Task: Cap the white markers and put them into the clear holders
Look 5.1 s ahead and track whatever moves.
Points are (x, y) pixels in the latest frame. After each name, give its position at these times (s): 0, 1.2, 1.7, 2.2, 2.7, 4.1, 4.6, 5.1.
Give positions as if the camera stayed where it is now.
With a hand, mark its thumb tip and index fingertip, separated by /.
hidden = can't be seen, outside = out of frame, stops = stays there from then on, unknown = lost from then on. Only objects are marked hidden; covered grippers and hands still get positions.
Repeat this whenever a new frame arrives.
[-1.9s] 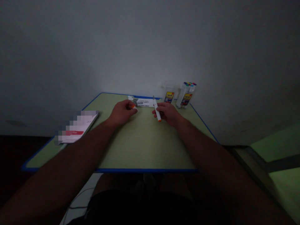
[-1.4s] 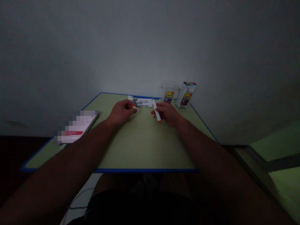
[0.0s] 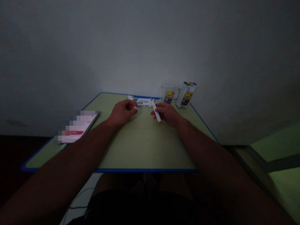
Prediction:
white marker with orange end: (156, 111) (157, 109) (155, 110) (155, 111) (155, 111) (154, 113) (152, 115) (151, 116)
left hand: (138, 110)/(135, 108) (137, 110)/(135, 108) (137, 110)/(135, 108) (138, 110)/(135, 108) (137, 111)/(135, 108) (135, 106)/(133, 102) (135, 106)/(132, 102) (138, 110)/(136, 105)
right hand: (155, 111)/(153, 107) (152, 108)/(152, 110) (152, 111)/(152, 110) (151, 111)/(152, 111) (151, 111)/(152, 111) (151, 114)/(151, 114) (149, 117)/(150, 118) (149, 119)/(150, 119)

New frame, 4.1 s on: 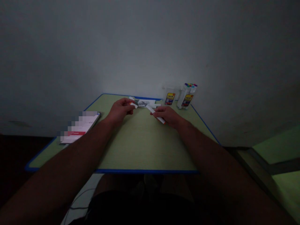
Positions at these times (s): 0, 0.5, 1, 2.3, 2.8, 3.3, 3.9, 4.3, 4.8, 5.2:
white marker with orange end: (155, 114) (153, 116) (152, 117) (148, 114) (147, 107) (147, 107) (147, 106) (148, 106) (147, 109) (147, 110)
white cap with orange end: (134, 105) (134, 105) (137, 108) (136, 113) (132, 108) (132, 108) (131, 106) (132, 107) (132, 109) (133, 109)
left hand: (137, 107)/(134, 103) (137, 107)/(134, 103) (140, 111)/(137, 106) (142, 115)/(142, 113) (137, 110)/(137, 108) (137, 110)/(137, 107) (138, 109)/(136, 105) (138, 110)/(136, 106) (140, 111)/(139, 108) (139, 111)/(139, 109)
right hand: (152, 115)/(152, 115) (150, 119)/(151, 119) (150, 120)/(151, 120) (151, 116)/(153, 113) (155, 109)/(158, 105) (155, 108)/(157, 105) (156, 111)/(156, 108) (155, 109)/(157, 106) (153, 112)/(156, 109) (153, 113)/(156, 110)

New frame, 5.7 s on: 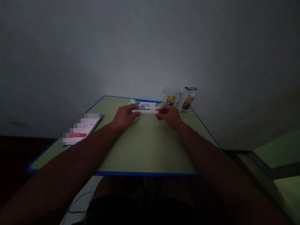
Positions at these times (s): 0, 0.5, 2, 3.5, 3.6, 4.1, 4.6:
left hand: (140, 113)/(139, 112) (137, 114)/(137, 111) (145, 113)/(143, 108) (146, 118)/(148, 112) (146, 119)/(147, 112) (140, 111)/(139, 108) (139, 110)/(139, 107)
right hand: (155, 115)/(157, 112) (153, 112)/(156, 108) (155, 117)/(154, 114) (149, 116)/(150, 112) (150, 115)/(151, 113) (160, 108)/(161, 105) (161, 108)/(162, 105)

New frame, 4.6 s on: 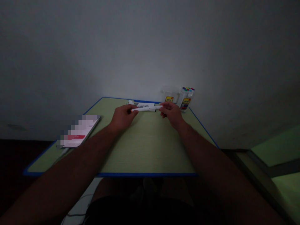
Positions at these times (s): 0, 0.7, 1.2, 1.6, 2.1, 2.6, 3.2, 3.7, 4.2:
white marker with orange end: (149, 108) (149, 108) (153, 107) (169, 102) (207, 81) (199, 87) (191, 93) hidden hidden
white cap with orange end: (135, 110) (135, 110) (141, 111) (158, 107) (194, 87) hidden hidden hidden hidden
left hand: (137, 111)/(137, 108) (137, 113)/(137, 108) (138, 113)/(139, 110) (141, 122)/(141, 119) (141, 122)/(142, 119) (141, 122)/(142, 120) (142, 122)/(141, 119) stops
right hand: (159, 109)/(160, 106) (159, 107)/(161, 106) (164, 103)/(166, 103) (181, 93)/(182, 94) (227, 72)/(228, 71) (207, 76)/(207, 73) (194, 90)/(193, 89) (195, 87)/(194, 86) (160, 103)/(160, 110)

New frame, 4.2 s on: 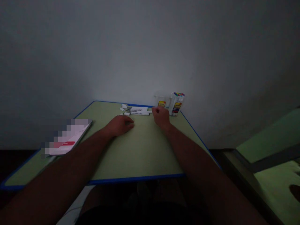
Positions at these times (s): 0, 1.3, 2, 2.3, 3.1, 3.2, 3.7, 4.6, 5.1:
white marker with dark end: (140, 114) (141, 115) (142, 117) (144, 119) (144, 119) (144, 119) (145, 116) (149, 116) (148, 115)
white cap with dark end: (127, 114) (127, 114) (127, 117) (126, 119) (128, 121) (128, 119) (127, 117) stops
left hand: (133, 125)/(133, 124) (123, 119)/(123, 111) (125, 118)/(126, 115) (127, 121)/(126, 118) (127, 122)/(125, 121) (127, 122)/(126, 120) (128, 119)/(128, 116) stops
right hand: (153, 108)/(154, 114) (146, 118)/(145, 114) (148, 120)/(145, 115) (151, 122)/(148, 117) (148, 122)/(147, 118) (148, 121)/(147, 119) (148, 119)/(145, 116) (149, 116)/(149, 114) (149, 116)/(148, 114)

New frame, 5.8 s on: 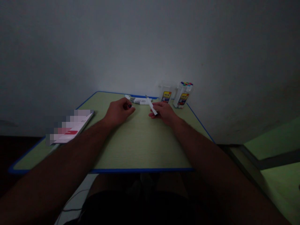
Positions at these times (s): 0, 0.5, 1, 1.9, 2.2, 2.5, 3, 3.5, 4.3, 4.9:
white marker with dark end: (151, 106) (151, 106) (151, 106) (151, 106) (151, 107) (151, 107) (151, 107) (151, 108) (147, 112) (146, 113)
right hand: (152, 107)/(151, 105) (152, 108)/(151, 105) (152, 108)/(151, 105) (152, 108)/(150, 106) (152, 108)/(150, 105) (152, 108)/(151, 105) (152, 108)/(150, 106) (152, 109)/(150, 107) (151, 113)/(148, 112) (150, 113)/(148, 113)

